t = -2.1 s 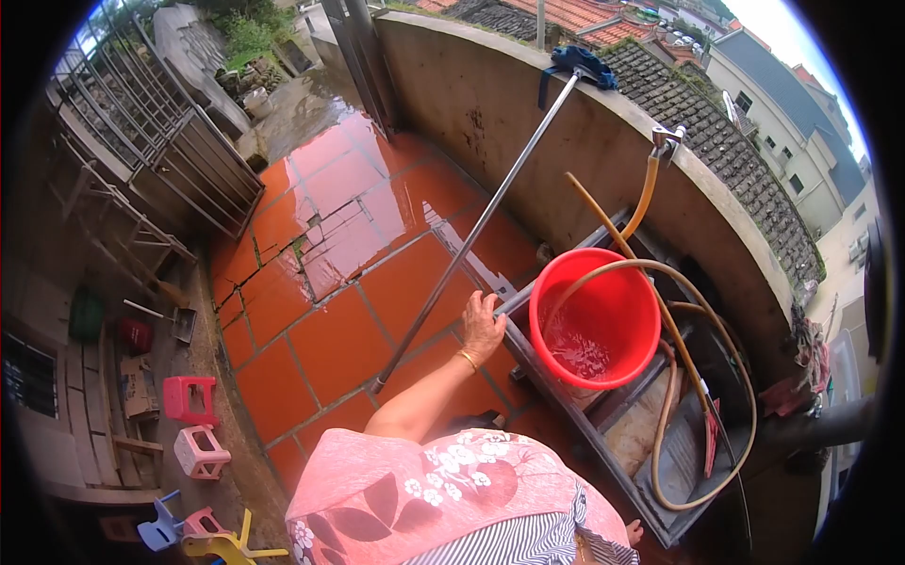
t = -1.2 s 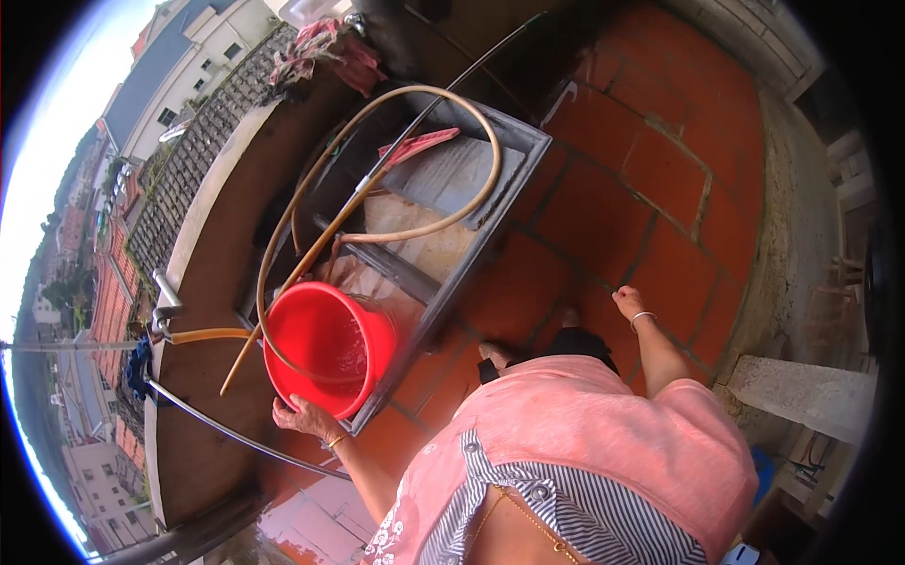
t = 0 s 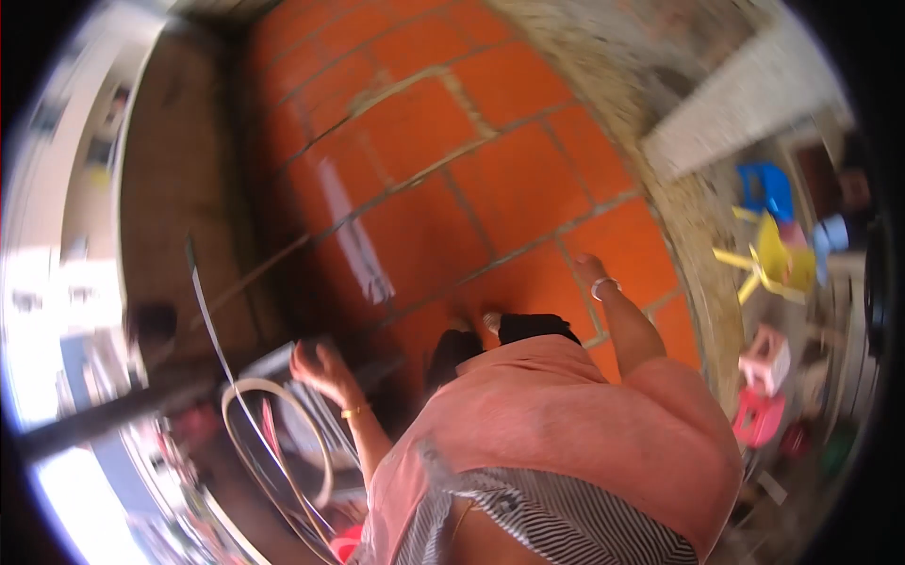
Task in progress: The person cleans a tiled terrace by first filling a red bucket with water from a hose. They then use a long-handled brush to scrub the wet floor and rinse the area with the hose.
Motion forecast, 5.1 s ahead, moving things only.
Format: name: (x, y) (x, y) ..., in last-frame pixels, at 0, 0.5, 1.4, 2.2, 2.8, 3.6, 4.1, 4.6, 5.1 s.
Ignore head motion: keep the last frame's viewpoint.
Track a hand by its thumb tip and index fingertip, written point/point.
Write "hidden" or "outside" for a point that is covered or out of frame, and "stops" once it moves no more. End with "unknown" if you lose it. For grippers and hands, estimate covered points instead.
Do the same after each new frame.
pink-headed broom with wooden handle: (290, 480) (290, 480) (290, 480) (290, 480) (290, 480) (290, 480) (290, 480) (290, 480) (315, 501)
left hand: (320, 348)/(301, 345) (350, 214)/(338, 204) (544, 151)/(544, 138) (634, 197)/(640, 186) (419, 213)/(417, 214) (454, 295)/(454, 308) (494, 339)/(498, 345) (485, 382)/(490, 382) (522, 384)/(528, 383)
right hand: (573, 260)/(579, 268) (596, 310)/(597, 315) (627, 354)/(622, 356) (653, 389)/(646, 391) (651, 184)/(651, 188) (468, 85)/(470, 88) (412, 147)/(417, 148) (300, 371)/(307, 369) (301, 486)/(300, 487)

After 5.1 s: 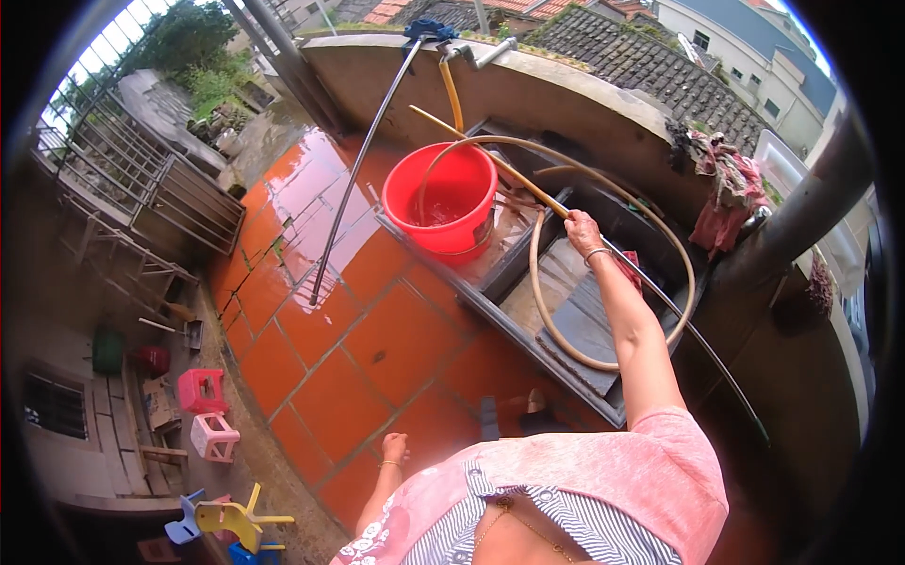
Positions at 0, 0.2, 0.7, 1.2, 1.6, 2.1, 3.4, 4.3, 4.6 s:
pink-headed broom with wooden handle: (544, 198) (530, 196) (529, 196) (569, 208) (623, 243) (697, 258) (714, 496) outside (587, 505)
left hand: (405, 435)/(402, 435) (416, 452)/(414, 453) (428, 430)/(425, 431) (435, 419)/(432, 419) (435, 389)/(433, 390) (426, 300)/(423, 291) (464, 56)/(451, 62) (554, 90)/(540, 72) (662, 356)/(696, 338)
right hand: (566, 220)/(568, 215) (555, 227)/(558, 218) (553, 221)/(552, 208) (585, 222)/(582, 211) (659, 280)/(657, 264) (717, 338)/(723, 325) (667, 486)/(672, 488) (532, 531)/(532, 535) (520, 518)/(521, 524)

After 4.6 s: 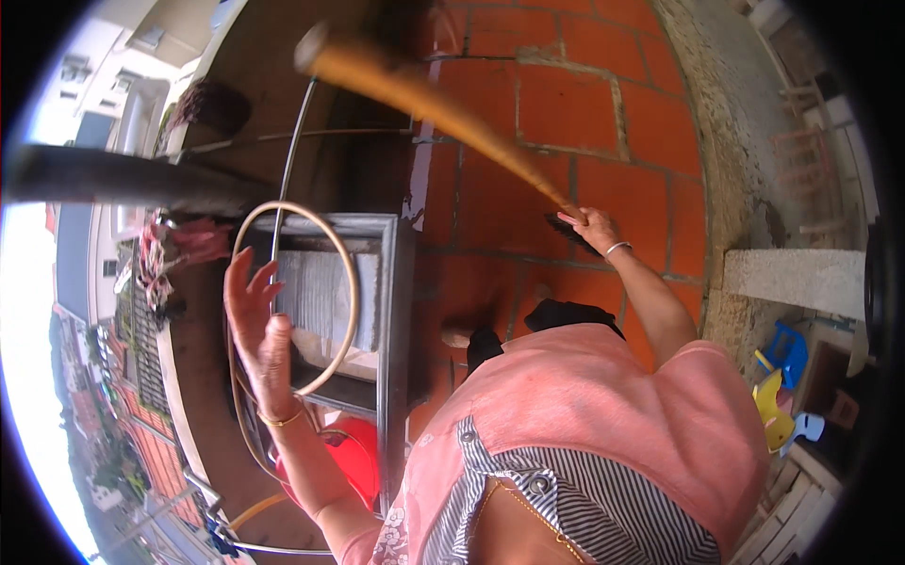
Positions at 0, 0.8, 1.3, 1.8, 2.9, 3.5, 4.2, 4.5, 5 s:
pink-headed broom with wooden handle: (516, 164) (621, 118) (632, 52) (626, 45) (533, 2) (640, 46) outside (618, 20) outside
left hand: (280, 319)/(235, 264) (671, 64)/(663, 76) outside outside outside (633, 33)/(637, 44) outside (618, 6)/(614, 7) outside
right hand: (574, 225)/(579, 220) (626, 150)/(618, 152) (648, 90)/(646, 92) (642, 74)/(642, 77) outside/(529, 6) (632, 54)/(635, 55) (546, 4)/(543, 11) (611, 36)/(612, 36) (518, 4)/(521, 9)

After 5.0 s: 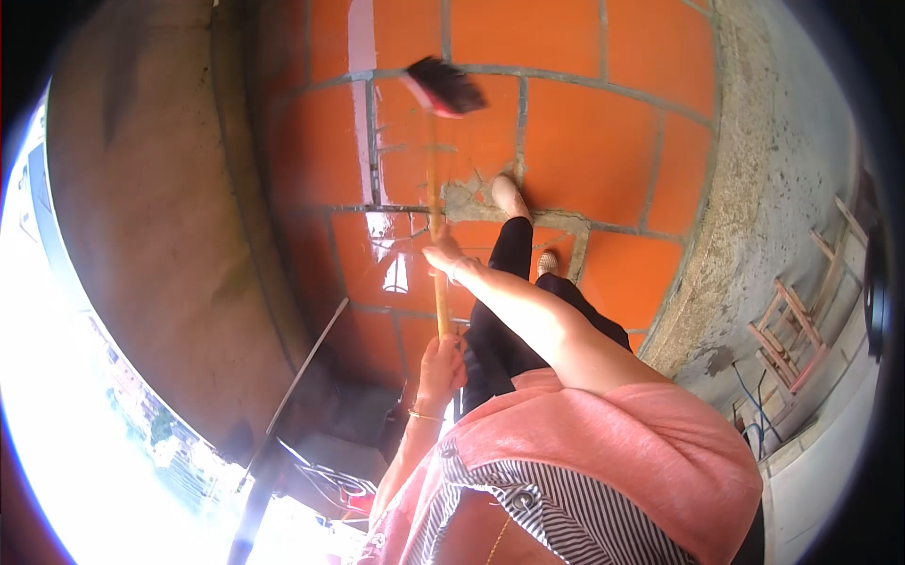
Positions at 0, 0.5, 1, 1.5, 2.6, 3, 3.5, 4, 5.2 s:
pink-headed broom with wooden handle: (437, 226) (527, 129) (565, 94) outside outside outside outside hidden hidden
left hand: (456, 333)/(458, 345) (516, 285)/(510, 289) (540, 157)/(542, 174) (585, 126)/(577, 134) (614, 30)/(604, 33) outside outside unknown
right hand: (429, 247)/(440, 230) (504, 165)/(514, 155) (532, 119)/(536, 120) (487, 33)/(493, 37) outside outside outside unknown

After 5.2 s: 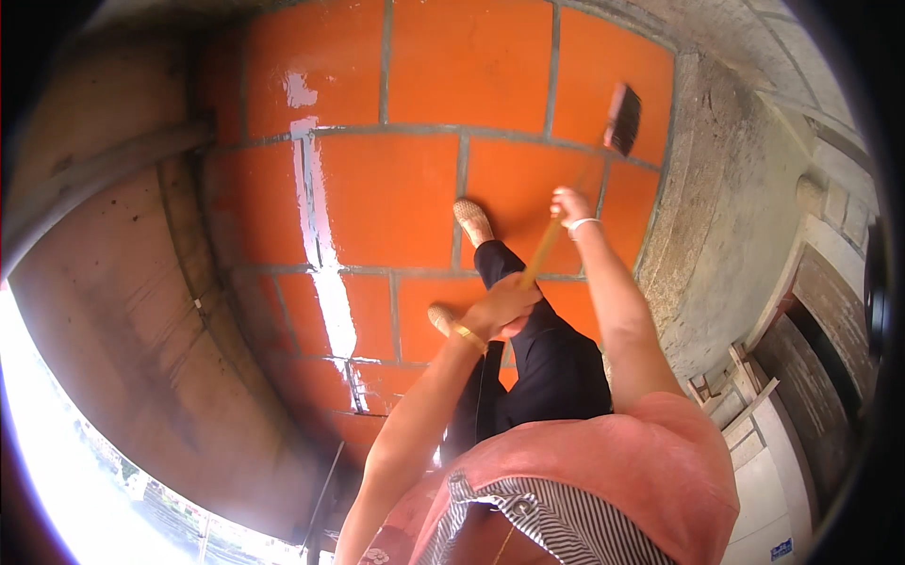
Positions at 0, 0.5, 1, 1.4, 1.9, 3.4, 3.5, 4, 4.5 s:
pink-headed broom with wooden handle: (563, 216) (321, 231) (601, 176) (464, 147) (556, 182) (418, 116) (503, 125) (451, 131) (327, 148)
left hand: (531, 299)/(525, 301) (424, 385)/(420, 388) (572, 240)/(567, 241) (465, 267)/(463, 264) (455, 340)/(455, 327) (450, 325)/(442, 311) (486, 316)/(484, 307) (444, 254)/(445, 247) (383, 324)/(378, 308)
right hand: (547, 196)/(550, 195) (329, 268)/(332, 268) (599, 160)/(599, 163) (445, 153)/(449, 157) (515, 203)/(519, 208) (407, 165)/(412, 168) (480, 162)/(485, 168) (448, 147)/(450, 145) (330, 188)/(337, 180)

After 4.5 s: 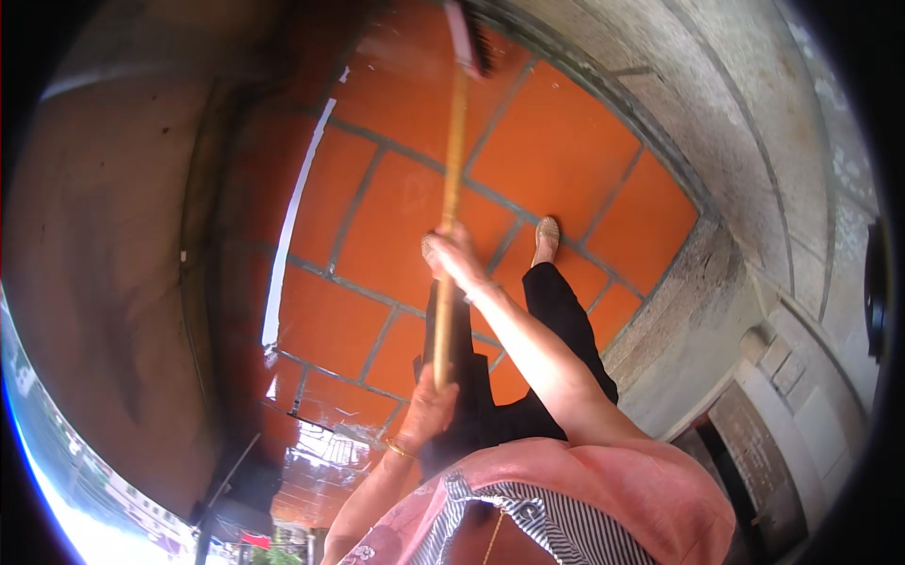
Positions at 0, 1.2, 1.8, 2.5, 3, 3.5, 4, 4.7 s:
pink-headed broom with wooden handle: (451, 205) (392, 185) (398, 131) (396, 126) (388, 105) (371, 73) (383, 155) (365, 108)
left hand: (454, 382)/(449, 365) (483, 344)/(485, 340) (490, 269)/(486, 265) (492, 252)/(489, 251) (486, 234)/(482, 234) (443, 156)/(439, 162) (487, 284)/(482, 286) (450, 187)/(447, 191)
right hand: (430, 237)/(437, 232) (405, 236)/(415, 226) (420, 167)/(424, 159) (413, 155)/(415, 149) (403, 135)/(407, 130) (378, 77)/(381, 77) (404, 190)/(411, 184) (380, 124)/(384, 117)

